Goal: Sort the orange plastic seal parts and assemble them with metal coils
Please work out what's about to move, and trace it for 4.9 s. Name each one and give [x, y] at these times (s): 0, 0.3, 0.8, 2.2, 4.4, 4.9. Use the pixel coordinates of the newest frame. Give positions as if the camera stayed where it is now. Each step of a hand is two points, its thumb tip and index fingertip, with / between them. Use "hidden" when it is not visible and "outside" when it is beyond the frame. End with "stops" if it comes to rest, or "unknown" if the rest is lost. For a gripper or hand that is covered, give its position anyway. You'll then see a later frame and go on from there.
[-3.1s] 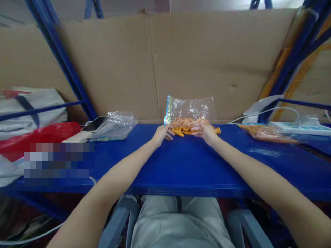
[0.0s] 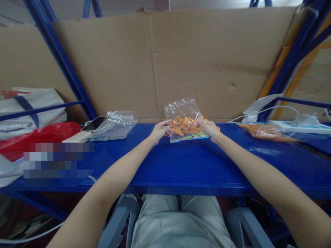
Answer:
clear plastic bag with colorful strip: [185, 121] [185, 124] [190, 116] [116, 124] hidden [117, 122]
left hand: [173, 126]/[172, 120] [171, 126]/[170, 118] [178, 131]/[177, 113] [106, 119]/[111, 114] unknown
right hand: [195, 118]/[196, 126] [199, 116]/[197, 124] [201, 114]/[198, 118] [183, 141]/[178, 134] stops

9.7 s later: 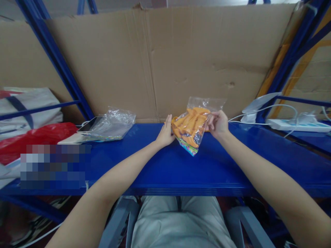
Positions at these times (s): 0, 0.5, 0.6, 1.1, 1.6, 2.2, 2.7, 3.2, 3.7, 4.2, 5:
clear plastic bag with colorful strip: [195, 125] [194, 128] [193, 126] [165, 120] [163, 123] [168, 120] [168, 121] [174, 113] [171, 109] [173, 111] [175, 105]
left hand: [176, 134]/[174, 115] [173, 132]/[183, 121] [171, 130]/[181, 120] [156, 127]/[160, 119] [165, 134]/[162, 122] [155, 125]/[162, 115] [159, 126]/[166, 116] unknown
right hand: [212, 108]/[212, 121] [208, 112]/[209, 123] [208, 111]/[208, 122] [191, 132]/[185, 126] [190, 138]/[187, 131] [181, 123]/[178, 109] [181, 116]/[176, 119] [184, 103]/[184, 104] [180, 92]/[182, 95] [179, 101]/[184, 99] [183, 92]/[185, 93]

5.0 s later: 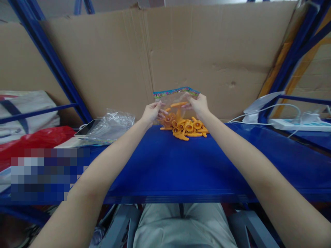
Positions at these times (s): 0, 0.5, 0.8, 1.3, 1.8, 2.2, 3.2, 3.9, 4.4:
clear plastic bag with colorful strip: [175, 107] [176, 101] [179, 97] [172, 103] [182, 122] [188, 123] [193, 119] [194, 117] [189, 123]
left hand: [163, 100]/[166, 105] [168, 99]/[166, 104] [170, 98]/[166, 100] [157, 104]/[155, 98] [167, 117]/[164, 111] [169, 117]/[172, 121] [178, 122]/[173, 130] [179, 121]/[172, 130] [173, 122]/[171, 127]
right hand: [183, 93]/[185, 94] [189, 84]/[191, 85] [192, 74]/[193, 75] [195, 117]/[192, 117] [193, 114]/[197, 115] [200, 113]/[202, 116] [210, 111]/[210, 115] [211, 110]/[211, 115] [204, 112]/[205, 117]

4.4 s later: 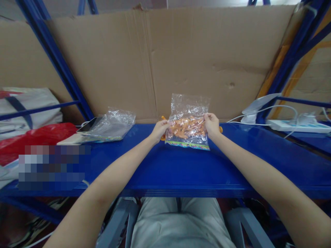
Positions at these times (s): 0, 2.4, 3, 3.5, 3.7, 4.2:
clear plastic bag with colorful strip: [188, 122] [179, 126] [179, 122] [178, 124] [176, 128] [187, 115]
right hand: [203, 112]/[204, 116] [190, 118]/[195, 123] [192, 117]/[194, 121] [190, 118]/[193, 122] [188, 119]/[192, 124] [199, 113]/[201, 117]

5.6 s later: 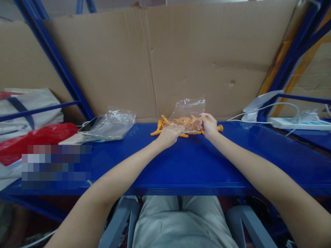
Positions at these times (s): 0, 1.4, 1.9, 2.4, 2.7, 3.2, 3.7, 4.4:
clear plastic bag with colorful strip: [187, 116] [107, 111] [109, 117] [111, 123] stops
left hand: [175, 133]/[184, 129] [99, 124]/[102, 124] unknown
right hand: [198, 110]/[201, 115] [179, 140]/[175, 138] [180, 139]/[175, 138] [180, 139]/[175, 138] [180, 139]/[175, 138] [180, 139]/[175, 138] [184, 130]/[178, 117] [186, 127]/[182, 124]

